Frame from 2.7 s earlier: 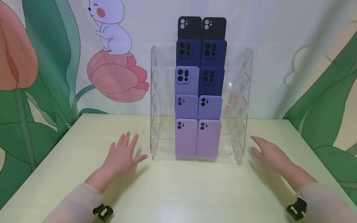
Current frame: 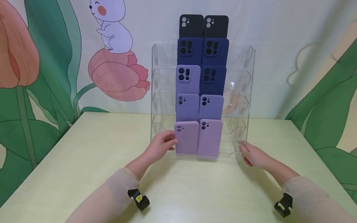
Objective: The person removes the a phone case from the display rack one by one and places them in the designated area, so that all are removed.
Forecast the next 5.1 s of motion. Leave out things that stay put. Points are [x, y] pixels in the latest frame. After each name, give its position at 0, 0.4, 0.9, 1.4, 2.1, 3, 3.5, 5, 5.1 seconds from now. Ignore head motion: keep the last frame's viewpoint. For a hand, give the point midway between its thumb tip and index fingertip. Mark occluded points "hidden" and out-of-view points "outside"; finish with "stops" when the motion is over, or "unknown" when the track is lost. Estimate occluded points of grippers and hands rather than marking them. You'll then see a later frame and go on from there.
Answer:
pink phone case: [187, 138] [184, 136] [180, 141] [176, 145] [164, 148] [146, 148] [133, 152] [104, 160] [102, 160]
left hand: [179, 136] [176, 134] [174, 138] [169, 141] [159, 143] [141, 141] [130, 143] [104, 149] [102, 149]

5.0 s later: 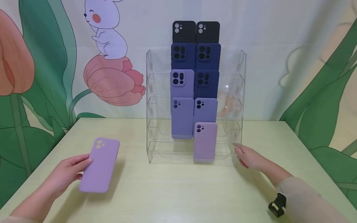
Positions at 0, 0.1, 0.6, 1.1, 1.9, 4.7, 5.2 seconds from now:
pink phone case: [100, 165] [98, 165] [92, 167] [87, 171] [79, 174] hidden hidden
left hand: [99, 154] [98, 154] [92, 156] [87, 160] [79, 163] unknown

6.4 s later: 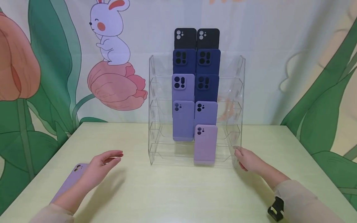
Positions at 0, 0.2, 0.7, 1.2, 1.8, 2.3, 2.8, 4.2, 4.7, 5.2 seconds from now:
pink phone case: [205, 144] [205, 144] [205, 144] [205, 144] [205, 144] [206, 145] [208, 144] [204, 146] [202, 150] [196, 155]
left hand: [127, 151] [139, 151] [165, 150] [180, 149] [191, 146] [195, 146] [197, 145] [194, 147] [192, 150] [187, 153]

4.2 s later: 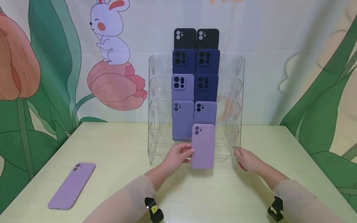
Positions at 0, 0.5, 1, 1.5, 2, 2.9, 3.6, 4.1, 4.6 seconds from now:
pink phone case: [203, 146] [201, 150] [195, 154] [187, 158] [181, 159] [172, 163] [160, 166] [151, 168] [140, 170]
left hand: [193, 147] [191, 150] [186, 153] [179, 156] [173, 158] [164, 160] [153, 163] [146, 165] [135, 166]

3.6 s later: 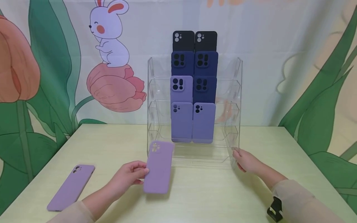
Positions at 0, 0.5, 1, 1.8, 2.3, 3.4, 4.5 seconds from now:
pink phone case: [159, 167] [150, 169] [139, 171] [126, 176] [119, 181] [107, 186] [97, 189]
left hand: [152, 164] [145, 166] [134, 167] [123, 173] [116, 176] [106, 180] [103, 183]

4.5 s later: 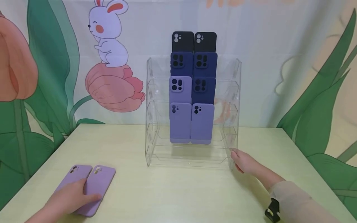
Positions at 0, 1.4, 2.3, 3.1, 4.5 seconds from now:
pink phone case: [95, 190] [89, 190] [88, 191] [88, 191] [83, 188]
left hand: [101, 183] [95, 187] [94, 189] [98, 180] [163, 133]

